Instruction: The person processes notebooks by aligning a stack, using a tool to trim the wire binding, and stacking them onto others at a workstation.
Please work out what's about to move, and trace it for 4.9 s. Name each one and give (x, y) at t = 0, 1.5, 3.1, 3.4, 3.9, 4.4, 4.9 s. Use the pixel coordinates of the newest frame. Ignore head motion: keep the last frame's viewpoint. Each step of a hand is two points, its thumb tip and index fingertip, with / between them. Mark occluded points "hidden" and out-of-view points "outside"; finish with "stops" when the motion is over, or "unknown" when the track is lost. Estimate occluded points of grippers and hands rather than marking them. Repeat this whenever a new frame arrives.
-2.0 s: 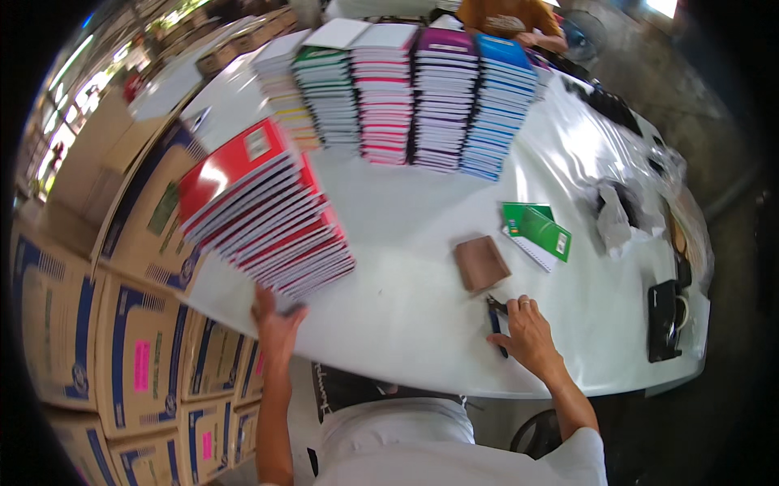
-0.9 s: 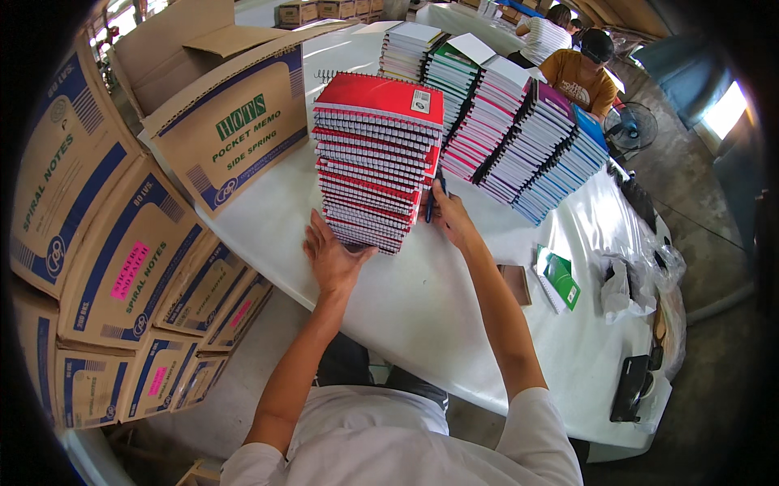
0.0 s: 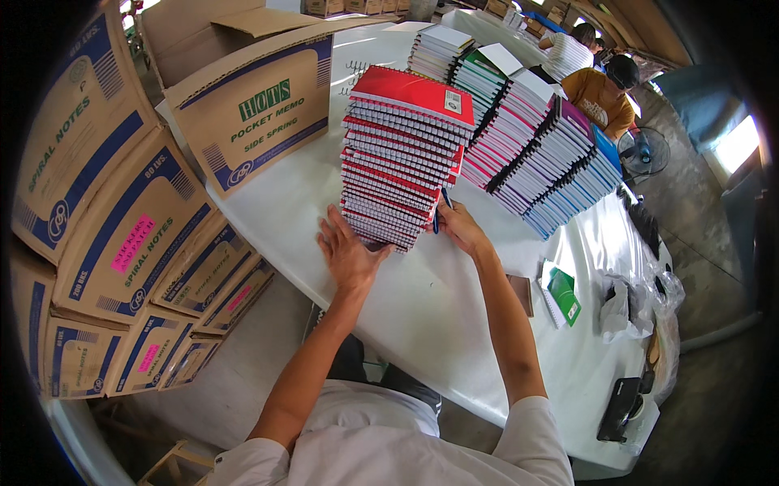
stack of red spiral notebooks: (402, 158) (406, 159) (420, 156) (421, 153) (423, 154) (426, 188) (431, 163)
blue-handled wire cutters: (442, 207) (424, 250) (422, 257) (420, 253) (420, 255) (432, 246) (423, 252)
left hand: (391, 248)/(331, 208) (391, 250)/(338, 209) (396, 250)/(338, 209) (396, 247)/(338, 207) (390, 243)/(335, 207) (480, 86)/(475, 44) (462, 94)/(434, 87)
right hand: (440, 191)/(426, 211) (438, 262)/(426, 252) (439, 273)/(445, 263) (438, 261)/(426, 248) (433, 271)/(435, 257) (452, 256)/(428, 245) (440, 269)/(438, 252)

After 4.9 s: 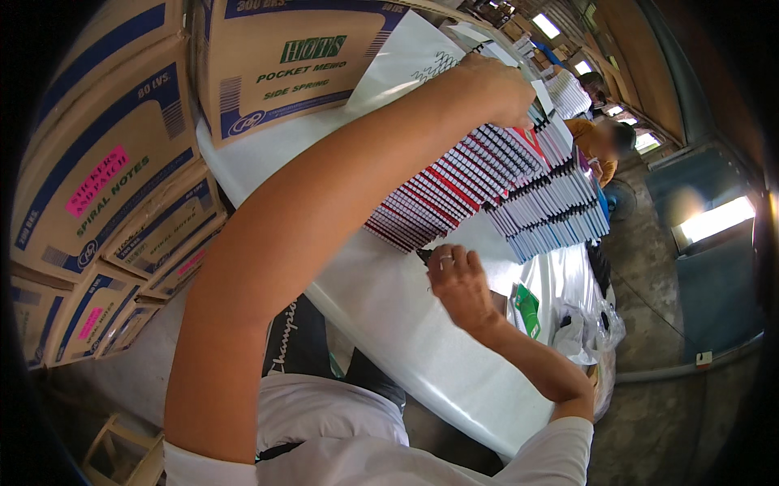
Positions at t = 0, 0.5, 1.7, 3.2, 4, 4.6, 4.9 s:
blue-handled wire cutters: (430, 256) (441, 258) (441, 252) (451, 247) (470, 241) stops
right hand: (442, 276)/(443, 260) (457, 268)/(441, 254) (459, 265)/(456, 247) (471, 259)/(465, 244) (486, 253)/(471, 239) (486, 257)/(473, 237) (481, 258)/(473, 244)

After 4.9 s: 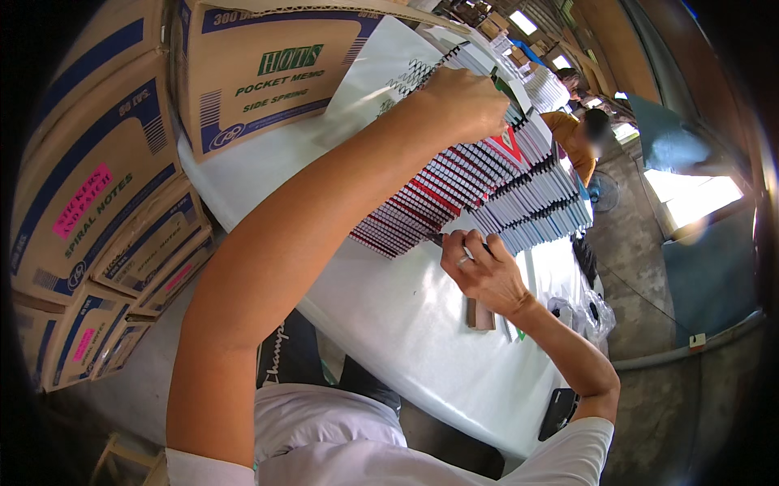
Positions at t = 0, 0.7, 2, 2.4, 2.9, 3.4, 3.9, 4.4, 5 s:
blue-handled wire cutters: (448, 241) (452, 238) (458, 234) (463, 227) (467, 227) (467, 226) (465, 229) (469, 226) (474, 221)
right hand: (463, 257)/(454, 244) (474, 256)/(465, 241) (479, 248)/(471, 237) (486, 239)/(470, 223) (488, 242)/(477, 223) (487, 242)/(471, 229) (491, 246)/(482, 224) (491, 248)/(487, 237) (498, 245)/(490, 233)

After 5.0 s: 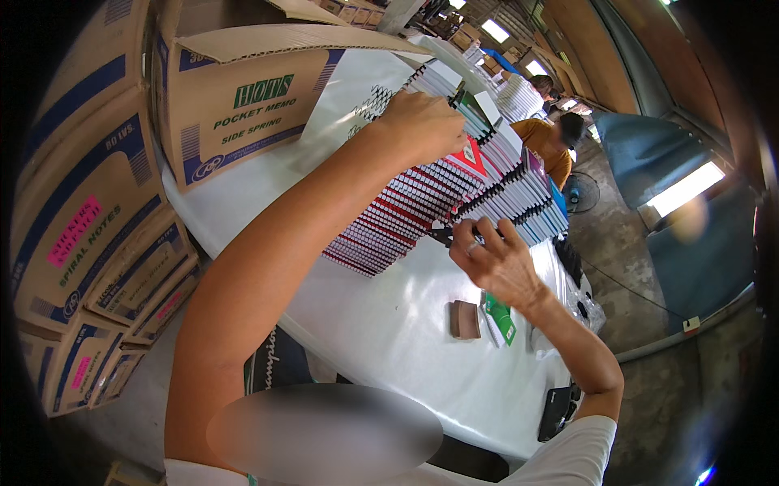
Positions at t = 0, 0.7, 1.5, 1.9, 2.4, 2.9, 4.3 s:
blue-handled wire cutters: (447, 236) (451, 222) (464, 220) (470, 227) (459, 219) (468, 214) (486, 203)
right hand: (471, 257)/(463, 246) (479, 236)/(467, 230) (492, 231)/(481, 226) (493, 235)/(483, 222) (481, 245)/(477, 232) (492, 232)/(485, 223) (509, 214)/(496, 198)

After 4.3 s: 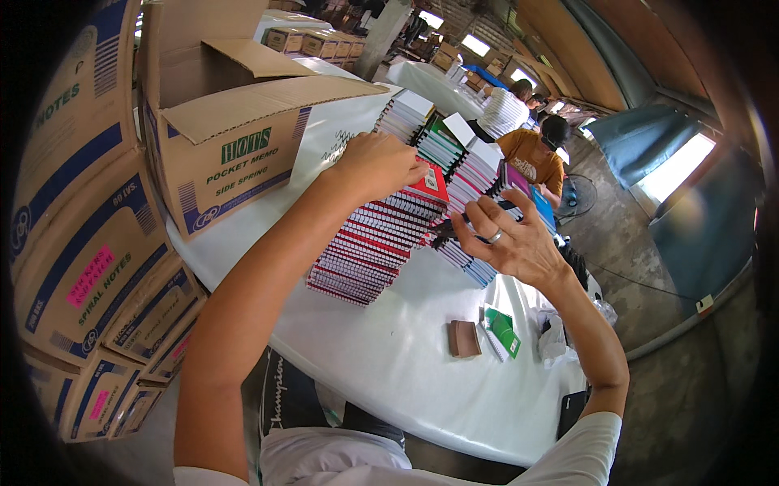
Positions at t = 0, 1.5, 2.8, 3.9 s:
stack of red spiral notebooks: (377, 226) (380, 227) (374, 226) (349, 220)
left hand: (426, 168)/(395, 166) (426, 169)/(395, 168) (424, 172)/(401, 166) (299, 295)/(291, 287)
right hand: (478, 232)/(461, 220) (487, 236)/(470, 217) (481, 230)/(478, 224) (386, 191)/(359, 202)

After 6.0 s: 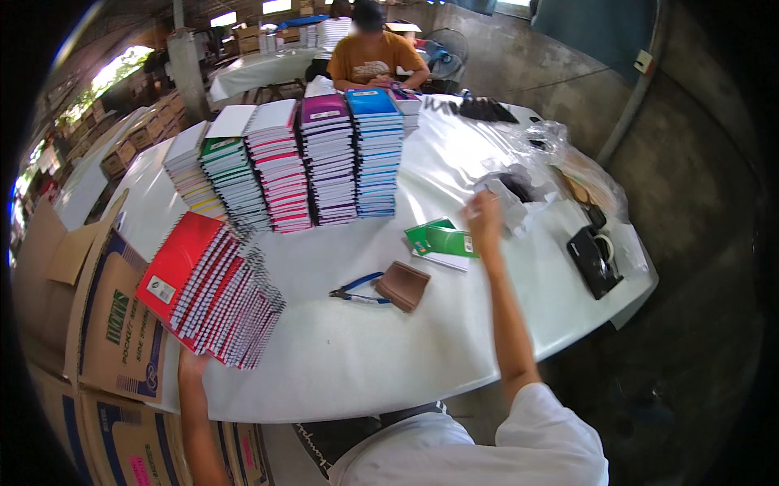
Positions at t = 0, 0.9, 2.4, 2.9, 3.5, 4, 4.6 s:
stack of red spiral notebooks: (213, 292) (197, 298) (198, 298) (204, 306) (204, 300) (206, 301) (203, 306)
blue-handled wire cutters: (359, 289) (359, 289) (359, 289) (359, 289) (342, 302) (345, 327) (305, 313)
left hand: (185, 328)/(196, 319) (156, 233)/(182, 258) (95, 286)/(92, 262) (153, 215)/(167, 252) (247, 257)/(216, 253) (258, 203)/(233, 260) (261, 204)/(246, 237)
right hand: (456, 213)/(463, 203) (172, 376)/(147, 344) (208, 212)/(209, 191) (169, 316)/(157, 270) (358, 316)/(351, 295) (351, 337)/(348, 314) (294, 321)/(296, 327)

